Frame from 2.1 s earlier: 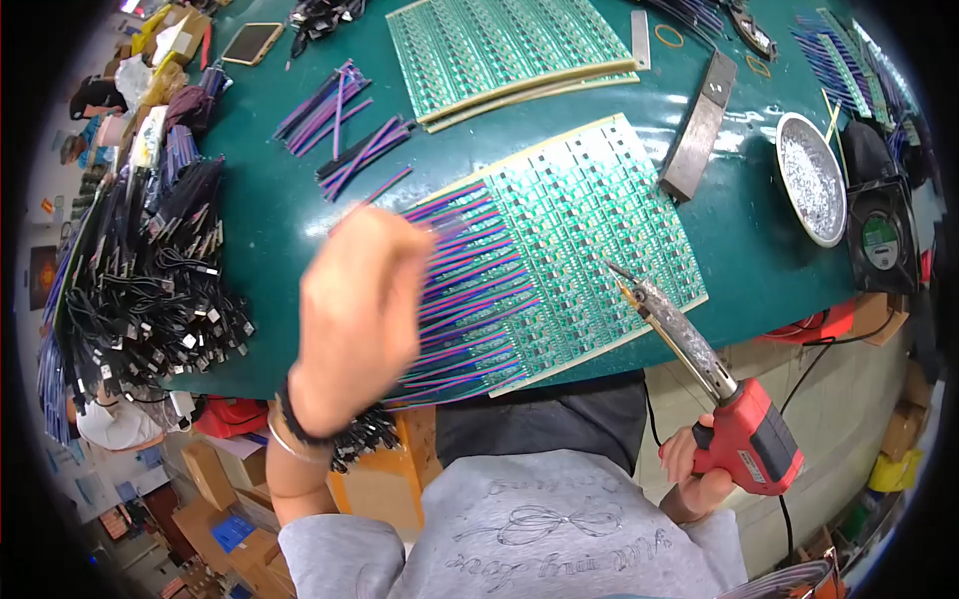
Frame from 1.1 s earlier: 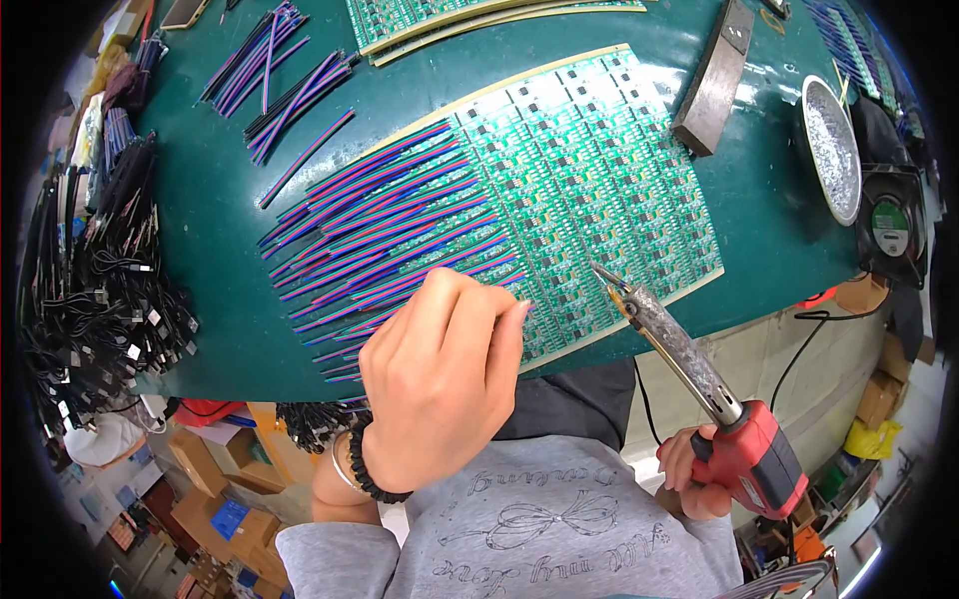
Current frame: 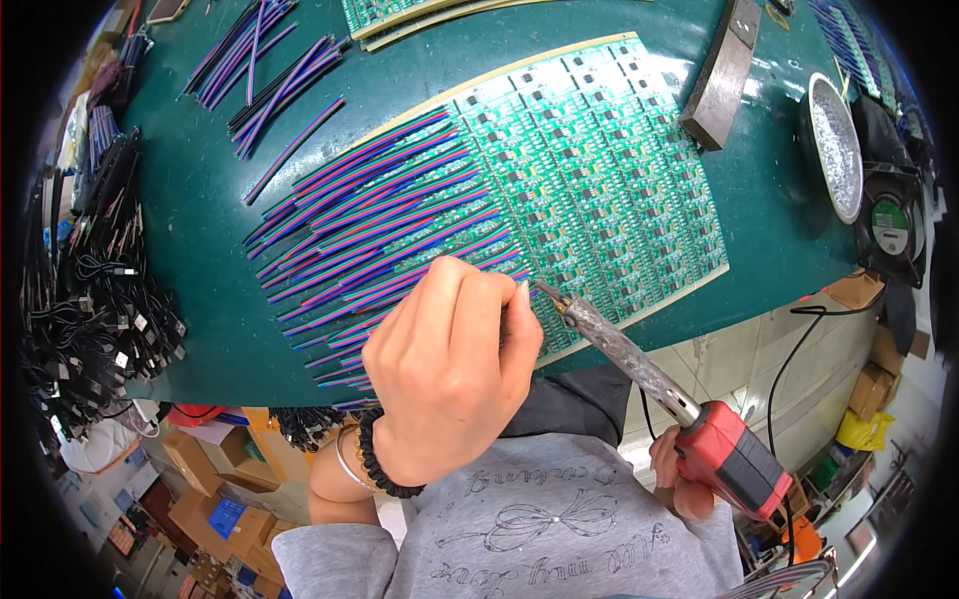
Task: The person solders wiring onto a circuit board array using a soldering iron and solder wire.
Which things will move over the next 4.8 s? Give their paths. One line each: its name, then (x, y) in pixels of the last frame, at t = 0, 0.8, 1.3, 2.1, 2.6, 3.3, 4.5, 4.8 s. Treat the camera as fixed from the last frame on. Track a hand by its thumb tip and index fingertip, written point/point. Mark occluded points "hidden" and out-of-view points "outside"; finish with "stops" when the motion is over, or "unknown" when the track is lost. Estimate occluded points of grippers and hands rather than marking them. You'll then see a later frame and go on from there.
red soldering gun: (698, 425) (701, 431) (704, 413) (730, 402) (721, 432) (687, 443) (696, 426) (701, 421)
multicolored ribbon wire: (487, 299) (488, 301) (488, 286) (481, 324) hidden hidden hidden hidden
multicolored ribbon wire: (292, 148) (292, 148) (292, 148) (420, 262) (495, 326) (497, 329) (497, 325) (496, 320)
left hand: (513, 293)/(501, 304) (510, 294)/(499, 306) (516, 294)/(501, 306) (419, 273)/(421, 265) (516, 308)/(501, 319) stops
right hand: (670, 524)/(660, 475) (690, 521)/(665, 485) (679, 511)/(665, 467) (718, 502)/(692, 392) (697, 515)/(683, 486) (684, 514)/(674, 477) (663, 525)/(656, 477) (666, 520)/(660, 471)

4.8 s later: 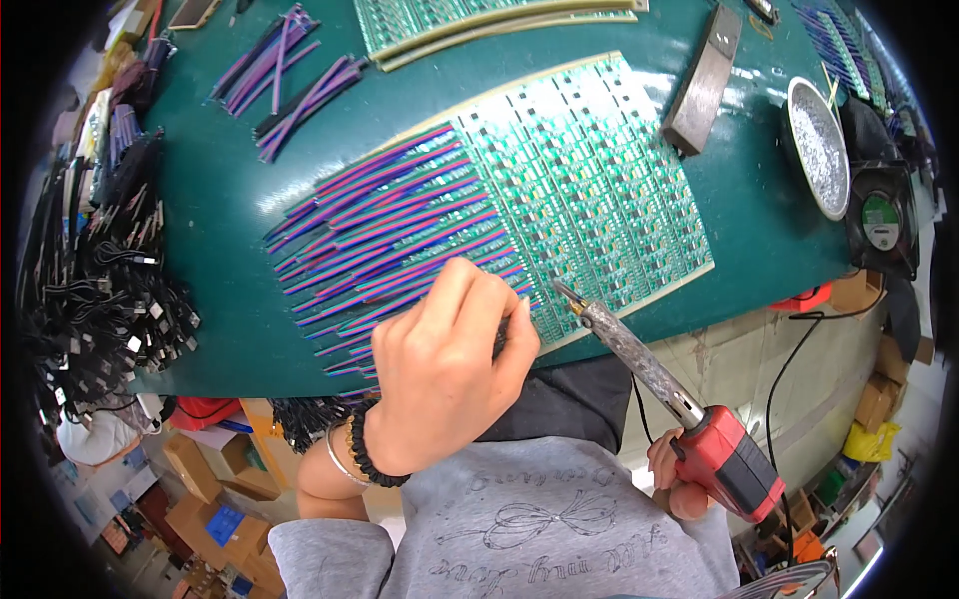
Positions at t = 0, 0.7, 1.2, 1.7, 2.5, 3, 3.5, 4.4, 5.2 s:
red soldering gun: (698, 425) (717, 388) (722, 422) (704, 447) (690, 458) (683, 448) (693, 447) (684, 455) (695, 451)
multicolored ribbon wire: (501, 320) (490, 301) hidden hidden hidden hidden hidden hidden hidden
multicolored ribbon wire: hidden (345, 80) (501, 330) (514, 332) stops
left hand: (517, 304)/(503, 317) (332, 84)/(325, 81) (514, 327)/(507, 334) (526, 324)/(516, 332) (522, 323)/(509, 331) (523, 324)/(510, 331) (522, 324)/(512, 330) (512, 321)/(504, 329) (527, 320)/(512, 327)
right hand: (664, 523)/(658, 475) (711, 479)/(695, 389) (712, 524)/(680, 420) (700, 541)/(657, 483) (685, 547)/(673, 484) (679, 529)/(670, 464) (672, 530)/(656, 487) (685, 536)/(697, 469) (663, 537)/(659, 487)

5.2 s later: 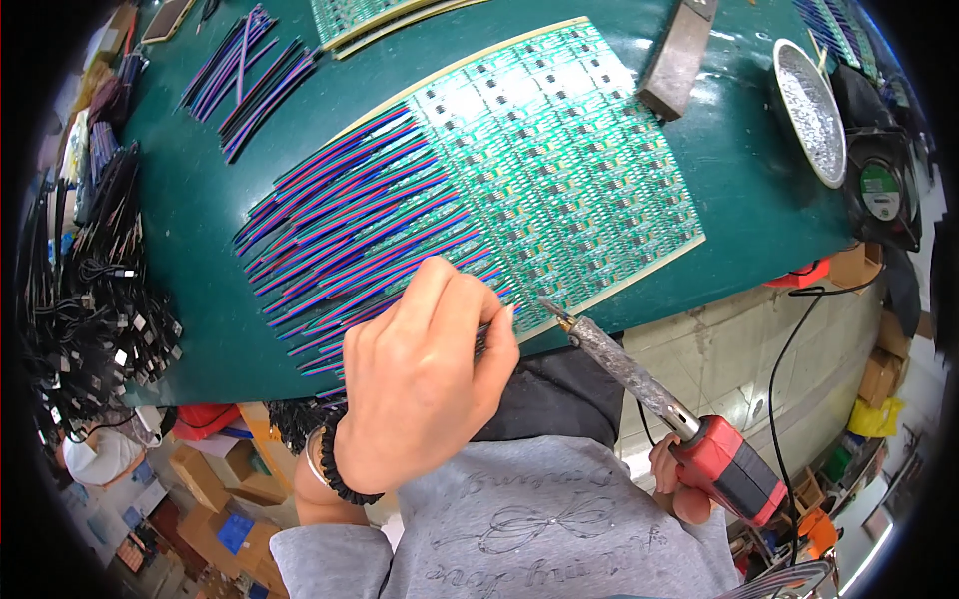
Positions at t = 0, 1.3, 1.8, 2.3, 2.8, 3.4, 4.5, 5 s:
red soldering gun: (694, 434) (785, 264) (736, 289) (717, 411) (700, 439) (680, 445) stops
multicolored ribbon wire: hidden (307, 65) (377, 227) (479, 336) (497, 339) (498, 335) (496, 336) hidden
left hand: (498, 310)/(480, 319) (294, 89)/(292, 84) (390, 231)/(377, 226) (494, 334)/(482, 338) (504, 333)/(492, 342) (499, 331)/(489, 343) (493, 325)/(488, 335) unknown
right hand: (665, 526)/(659, 474) (774, 356)/(759, 282) (729, 395)/(711, 305) (702, 510)/(684, 403) (696, 521)/(668, 477) (671, 525)/(683, 454) (667, 535)/(679, 453) (672, 536)/(671, 465)

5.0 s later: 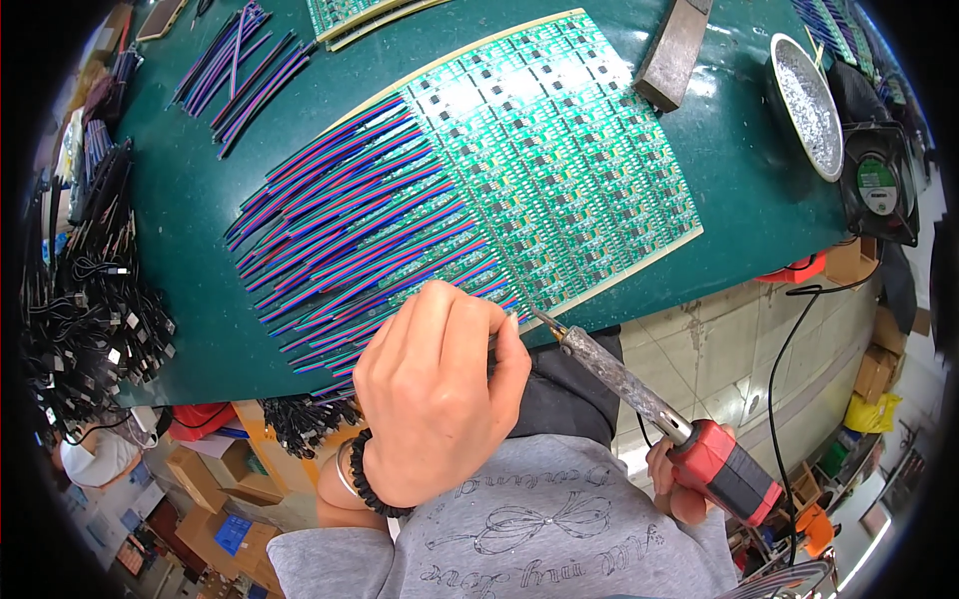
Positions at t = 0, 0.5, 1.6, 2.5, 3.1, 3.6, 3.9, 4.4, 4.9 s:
red soldering gun: (688, 440) (694, 437) (726, 282) (748, 272) (710, 266) (707, 291) (690, 266) (695, 253) (708, 256)
multicolored ribbon wire: hidden hidden (285, 64) (245, 84) (414, 118) stops
right hand: (673, 533)/(671, 461) (668, 532)/(652, 472) (750, 387)/(701, 291) (759, 384)/(709, 278) (750, 426)/(660, 327) (759, 438)/(687, 384) (756, 418)/(692, 340) (746, 403)/(697, 322) (763, 402)/(697, 293)

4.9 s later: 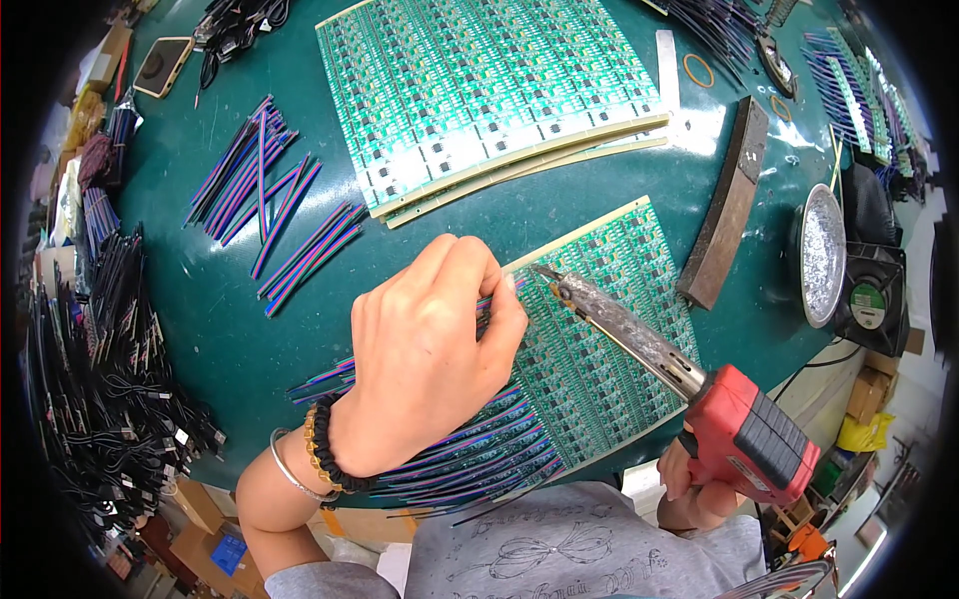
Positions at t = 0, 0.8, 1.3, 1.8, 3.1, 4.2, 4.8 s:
red soldering gun: (706, 392) (693, 404) (700, 412) (696, 413) (697, 409) (725, 412) (711, 423)
multicolored ribbon wire: (484, 301) (487, 302) hidden hidden (486, 300) (448, 306) (448, 306)
multicolored ribbon wire: hidden hidden hidden hidden hidden (348, 252) (480, 313)
right hand: (728, 509)/(693, 417) (712, 519)/(693, 427) (710, 527)/(673, 478) (707, 528)/(676, 481) (712, 515)/(676, 474) (727, 507)/(705, 410) (702, 531)/(673, 427)

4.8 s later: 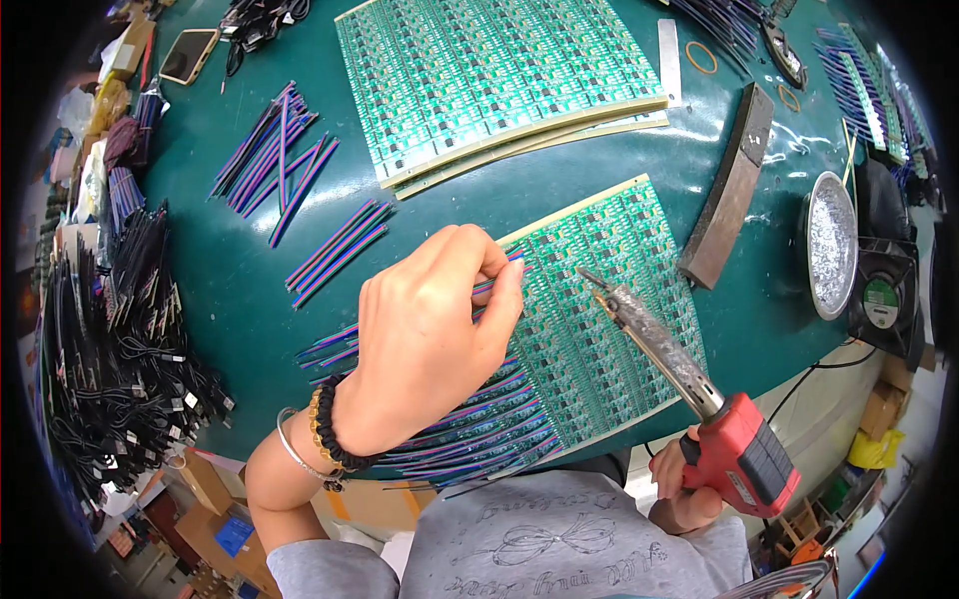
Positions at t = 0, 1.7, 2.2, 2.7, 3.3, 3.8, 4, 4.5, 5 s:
red soldering gun: (716, 415) (698, 417) (703, 406) (726, 400) (726, 404) (732, 406) (731, 403) (738, 406) (732, 418)
multicolored ribbon wire: (482, 285) (501, 284) (502, 284) (494, 276) (462, 291) (462, 291) (462, 291) (462, 291) hidden
multicolored ribbon wire: hidden hidden hidden hidden hidden (363, 211) (368, 209) (358, 298) (499, 304)
left hand: (508, 271)/(488, 276) (511, 278)/(493, 288) (511, 275)/(494, 285) (509, 270)/(484, 280) (371, 213)/(362, 215) (359, 227)/(350, 227) (364, 221)/(355, 225) (389, 284)/(390, 269) (518, 289)/(499, 295)
right hand: (700, 529)/(677, 417) (698, 524)/(669, 486) (691, 515)/(666, 476) (719, 507)/(699, 414) (720, 503)/(701, 409) (714, 509)/(694, 412) (715, 505)/(697, 409) (719, 510)/(696, 413) (725, 535)/(687, 433)

